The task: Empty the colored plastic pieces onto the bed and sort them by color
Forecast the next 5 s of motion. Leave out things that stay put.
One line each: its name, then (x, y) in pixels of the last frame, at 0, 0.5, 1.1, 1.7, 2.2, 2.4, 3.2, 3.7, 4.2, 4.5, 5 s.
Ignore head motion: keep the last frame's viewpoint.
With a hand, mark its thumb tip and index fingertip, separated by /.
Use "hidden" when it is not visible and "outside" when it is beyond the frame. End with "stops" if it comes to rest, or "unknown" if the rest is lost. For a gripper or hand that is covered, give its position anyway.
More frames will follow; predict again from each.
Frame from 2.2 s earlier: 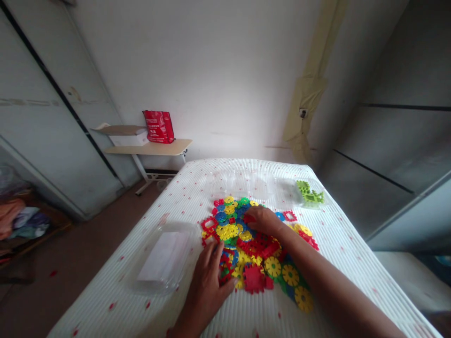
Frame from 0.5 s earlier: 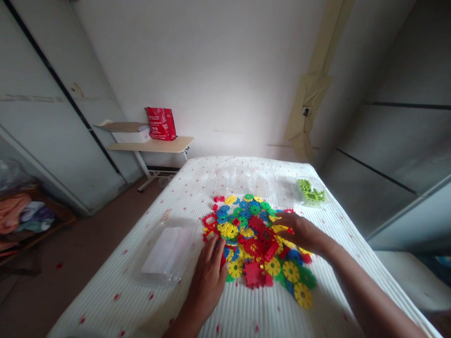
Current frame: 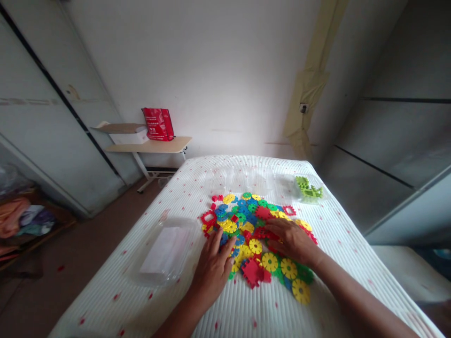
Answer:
red lattice square piece: hidden hidden hidden hidden hidden hidden (234, 219) (234, 224) (234, 223) (237, 226) (242, 225)
red open-frame square piece: hidden (279, 224) (279, 224) (279, 224) (279, 224) (279, 224) (279, 224) (279, 224) (279, 224) (272, 221) (249, 223)
left hand: (225, 257)/(235, 238) (236, 246)/(246, 231) (224, 239)/(233, 234) (226, 239)/(234, 236) (236, 244)/(247, 238) (258, 248)/(269, 239) (231, 223)/(229, 219) (233, 228)/(228, 216) (231, 228)/(228, 219) (233, 229)/(236, 222) (240, 229)/(239, 218)
right hand: (268, 241)/(262, 229) (303, 215)/(298, 216) (309, 222)/(305, 225) (296, 214)/(290, 213) (304, 221)/(298, 220) (303, 220)/(294, 212) (295, 221)/(292, 221) (272, 226)/(268, 216) (276, 221)/(269, 209) (278, 217)/(271, 215) (259, 233)/(255, 219)

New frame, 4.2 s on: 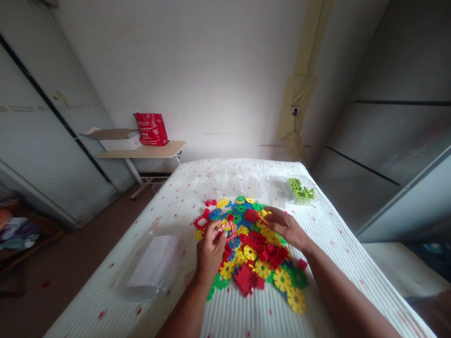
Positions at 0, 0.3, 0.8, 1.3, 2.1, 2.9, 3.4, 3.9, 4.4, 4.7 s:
red lattice square piece: (227, 228) (230, 231) (235, 230) (233, 236) (231, 232) (233, 236) (233, 233) (202, 189) (208, 181) (210, 190)
red open-frame square piece: (266, 231) (264, 225) (240, 229) hidden hidden hidden hidden hidden hidden hidden
left hand: (224, 234)/(221, 224) (226, 235)/(229, 227) (232, 235)/(232, 222) (230, 235)/(232, 224) (229, 233)/(224, 220) (232, 237)/(232, 225) (231, 236)/(225, 219) (201, 191)/(198, 182) (207, 182)/(207, 176) (214, 186)/(212, 186)
right hand: (268, 225)/(262, 213) (270, 220)/(264, 218) (251, 238)/(248, 223) (250, 243)/(237, 231) (262, 246)/(257, 236) (246, 244)/(236, 229) (256, 234)/(251, 216) (274, 219)/(269, 218) stops

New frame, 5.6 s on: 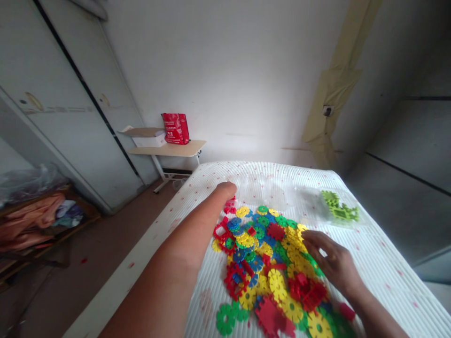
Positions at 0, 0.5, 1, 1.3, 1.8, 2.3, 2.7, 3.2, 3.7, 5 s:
solid red square piece: (270, 316) (270, 316) (270, 316) (270, 316) (274, 315) (275, 326) (258, 290) (229, 190) (229, 200) (229, 200)
left hand: (236, 195)/(234, 191) (273, 222)/(278, 220) (276, 240)/(281, 236) (274, 236)/(282, 224) (269, 314)/(289, 296) (269, 329)/(286, 323) (254, 306)/(270, 275) (227, 197)/(230, 186) (229, 195)/(233, 189) (229, 240)/(236, 239)
right hand: (309, 245)/(303, 240) (326, 236)/(323, 238) (317, 238)/(316, 245) (318, 237)/(316, 242) (318, 238)/(316, 242) (317, 238)/(315, 242) (317, 238)/(315, 242) (317, 238)/(314, 241) (316, 238)/(313, 242) (306, 233)/(298, 224)

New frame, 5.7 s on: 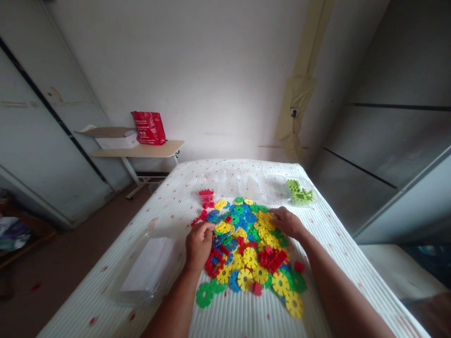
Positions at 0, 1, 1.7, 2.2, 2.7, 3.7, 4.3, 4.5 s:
small yellow flower disc: hidden hidden (263, 225) (261, 225) (251, 225) (249, 225) (245, 228) (256, 210)
right hand: (273, 219)/(269, 212) (273, 219)/(268, 213) (279, 221)/(275, 216) (264, 234)/(260, 227) (251, 230)/(247, 222) (252, 231)/(245, 222) (247, 236)/(239, 224) (257, 214)/(251, 205)

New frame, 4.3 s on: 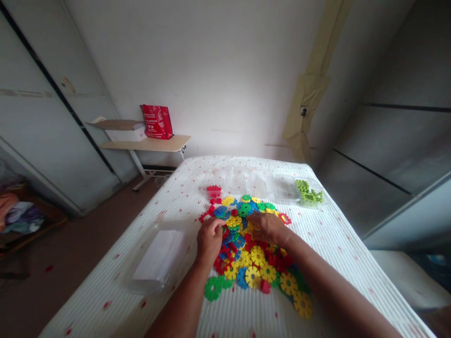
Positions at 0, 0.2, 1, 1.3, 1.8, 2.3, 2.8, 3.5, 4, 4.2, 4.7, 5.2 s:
small yellow flower disc: (252, 225) (265, 208) (281, 200) stops
small green flower disc: hidden hidden hidden hidden hidden hidden (273, 228) (278, 227) (276, 224) (274, 226) (271, 183) (258, 195)
left hand: (217, 227)/(224, 225) (216, 227)/(224, 225) (217, 227)/(225, 226) (218, 228)/(225, 224) (228, 230)/(222, 217) (227, 229)/(229, 222) (224, 229)/(227, 221) (220, 228)/(227, 223) stops
right hand: (255, 233)/(247, 222) (266, 213)/(259, 203) (290, 205)/(287, 205) (303, 302)/(295, 252) (280, 262)/(274, 231) (276, 217)/(275, 208) (274, 214)/(270, 210) (280, 231)/(275, 224) (275, 230)/(275, 223) (272, 233)/(269, 223) (270, 189)/(268, 181) (275, 205)/(269, 204)

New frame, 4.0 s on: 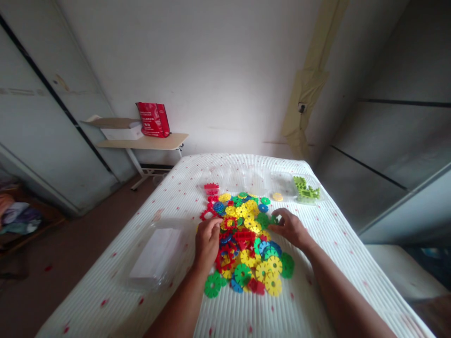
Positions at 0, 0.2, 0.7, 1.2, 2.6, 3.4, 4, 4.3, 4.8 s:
small green flower disc: (273, 221) (271, 222) (268, 180) (256, 192) stops
small green flower disc: (265, 201) (265, 201) (265, 201) (265, 201) (285, 223) hidden hidden hidden hidden
right hand: (272, 226)/(273, 219) (269, 229)/(266, 219) (267, 186)/(265, 178) (273, 202)/(267, 201) (285, 227)/(282, 223) (287, 278)/(277, 263) (295, 267)/(283, 253) (294, 267)/(279, 254) (293, 266)/(279, 251)

